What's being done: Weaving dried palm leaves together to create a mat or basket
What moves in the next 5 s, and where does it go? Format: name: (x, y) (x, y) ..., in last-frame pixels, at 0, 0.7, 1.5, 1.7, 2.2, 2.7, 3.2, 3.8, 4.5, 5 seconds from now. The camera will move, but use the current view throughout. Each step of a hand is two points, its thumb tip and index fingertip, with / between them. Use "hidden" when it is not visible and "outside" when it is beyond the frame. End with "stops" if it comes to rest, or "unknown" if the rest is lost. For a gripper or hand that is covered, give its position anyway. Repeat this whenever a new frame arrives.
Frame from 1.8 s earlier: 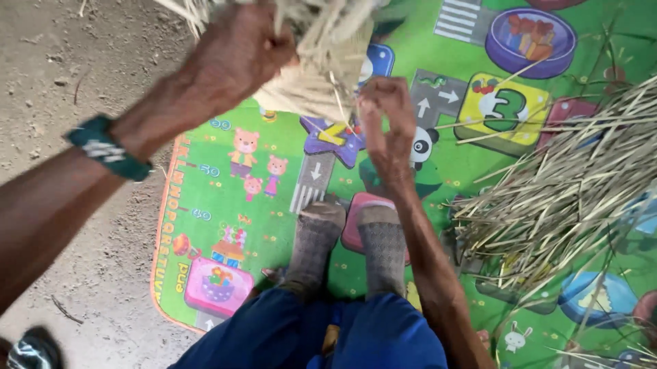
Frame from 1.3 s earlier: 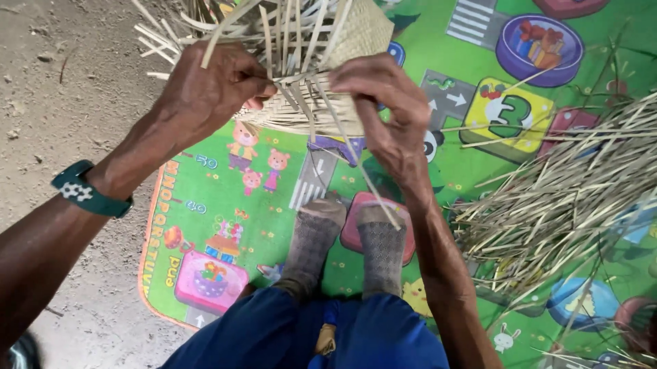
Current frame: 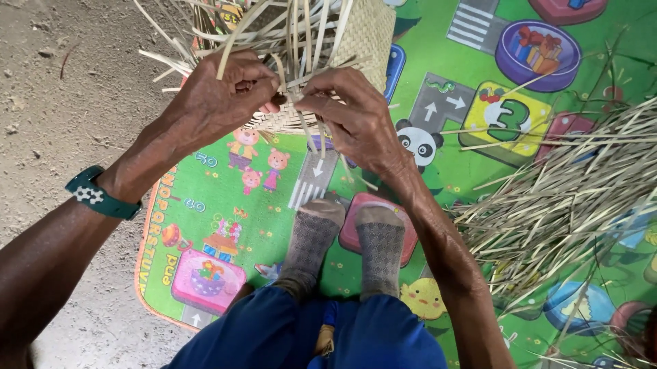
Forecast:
left hand: (277, 89)/(274, 101) (276, 97)/(278, 100) (275, 101)/(278, 102) (271, 105)/(265, 95) (296, 105)/(286, 96) (292, 94)/(291, 89) (292, 94)/(294, 96) (291, 94)/(290, 100) (290, 116)/(290, 125) (294, 106)/(300, 109)
right hand: (315, 100)/(301, 105) (307, 90)/(293, 84) (299, 87)/(289, 75) (301, 93)/(291, 84) (303, 83)/(310, 90) (318, 79)/(321, 85) (344, 83)/(351, 92) (309, 89)/(296, 82) (311, 99)/(310, 94) (312, 100)/(304, 94)

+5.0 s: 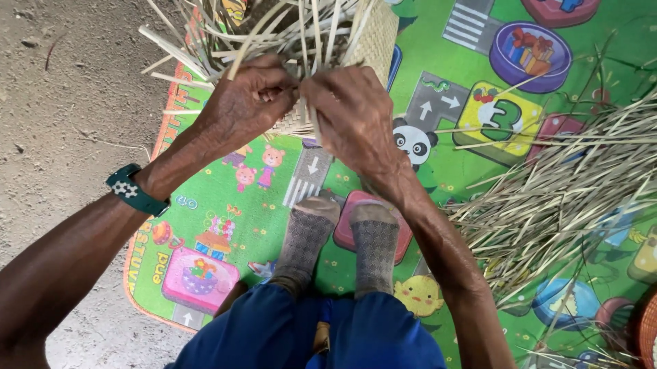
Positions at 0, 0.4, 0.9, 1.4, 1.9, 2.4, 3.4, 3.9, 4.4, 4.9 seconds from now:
left hand: (291, 97)/(297, 101) (301, 84)/(293, 105) (301, 92)/(299, 96) (298, 92)/(299, 79) (297, 99)/(288, 111) (306, 92)/(304, 96) (305, 89)/(306, 78) (308, 94)/(306, 102) (309, 82)/(304, 69) (301, 83)/(280, 103)
right hand: (309, 91)/(301, 85) (309, 108)/(303, 98) (322, 92)/(321, 81) (325, 104)/(315, 90) (318, 97)/(316, 90) (324, 89)/(313, 84) (320, 78)/(320, 76) (324, 76)/(315, 77) (317, 123)/(311, 113) (322, 119)/(312, 110)

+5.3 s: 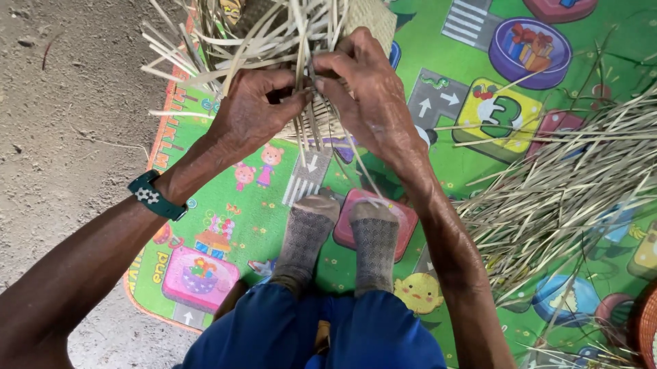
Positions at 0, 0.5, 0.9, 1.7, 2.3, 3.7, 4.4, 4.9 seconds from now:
left hand: (308, 99)/(303, 106) (309, 100)/(312, 106) (303, 94)/(298, 105) (302, 103)/(313, 92) (306, 107)/(303, 116) (305, 108)/(307, 116) (292, 105)/(300, 88) (288, 84)/(286, 88)
right hand: (324, 78)/(316, 67) (313, 69)/(320, 66) (323, 110)/(346, 99) (316, 101)/(313, 93) (329, 7)/outside (330, 69)/(324, 60) (299, 103)/(302, 81) (312, 142)/(297, 142)

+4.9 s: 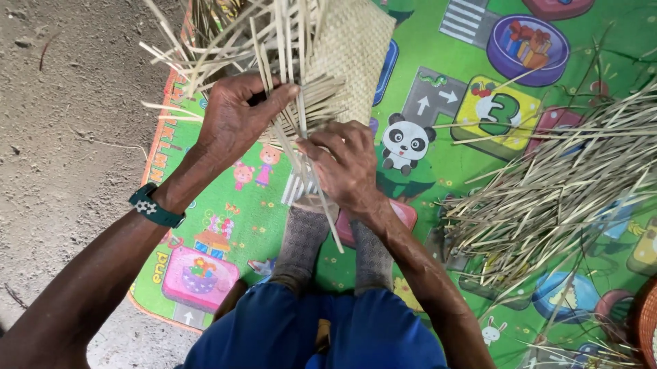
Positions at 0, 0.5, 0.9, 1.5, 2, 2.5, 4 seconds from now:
partly woven palm leaf basket: (298, 64) (296, 60) (299, 61) (298, 64) (318, 74) (322, 78) (315, 81)
left hand: (287, 86)/(286, 90) (290, 100)/(291, 91) (292, 110)/(288, 100) (299, 99)/(277, 117) (310, 116)/(291, 130) (313, 116)/(305, 121) (253, 112)/(254, 120)
right hand: (313, 143)/(298, 143) (308, 112)/(298, 89) (316, 108)/(296, 82) (255, 191)/(250, 185) (257, 181)/(248, 183) (282, 201)/(276, 188) (318, 133)/(313, 102)

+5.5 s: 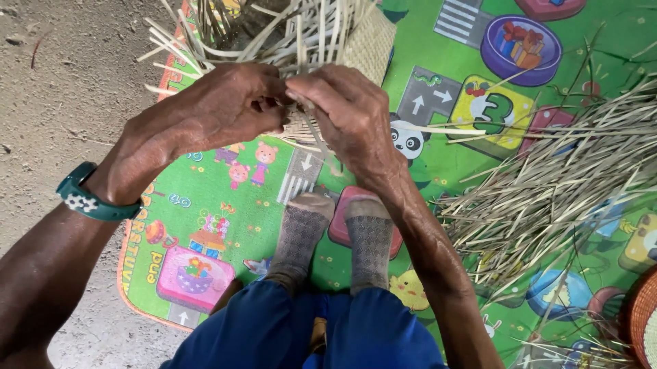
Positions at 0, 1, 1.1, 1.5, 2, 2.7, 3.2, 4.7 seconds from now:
left hand: (278, 121)/(272, 125) (279, 116)/(278, 110) (283, 114)/(281, 109) (288, 105)/(289, 103) (290, 102)/(283, 111) (290, 103)/(289, 108) (289, 113)/(299, 114) (289, 107)/(285, 113)
right hand: (298, 91)/(294, 89) (316, 89)/(309, 89) (316, 91)/(317, 98) (329, 95)/(333, 101) (341, 77)/(351, 75) (306, 103)/(307, 93) (313, 102)/(308, 92) (315, 113)/(315, 107)

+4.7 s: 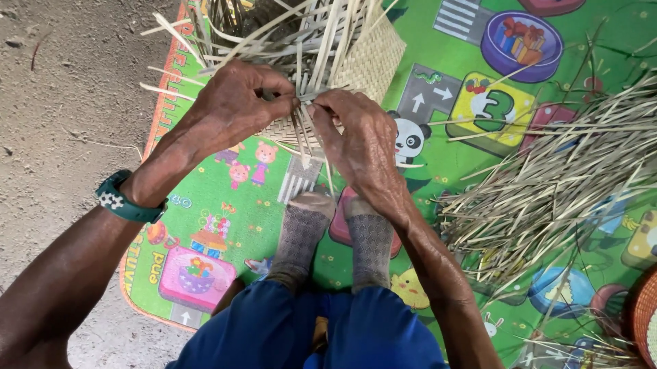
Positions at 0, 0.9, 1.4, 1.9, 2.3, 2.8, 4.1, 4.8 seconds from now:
left hand: (290, 109)/(286, 116) (296, 113)/(288, 118) (287, 110)/(282, 108) (292, 116)/(296, 118) (296, 113)/(302, 106) (296, 105)/(296, 115) (299, 98)/(302, 112) (292, 87)/(295, 96)
right hand: (316, 115)/(316, 109) (324, 78)/(317, 67) (310, 112)/(305, 103) (313, 95)/(313, 95) (307, 104)/(309, 96) (317, 111)/(308, 116) (312, 105)/(305, 107) (318, 141)/(316, 126)

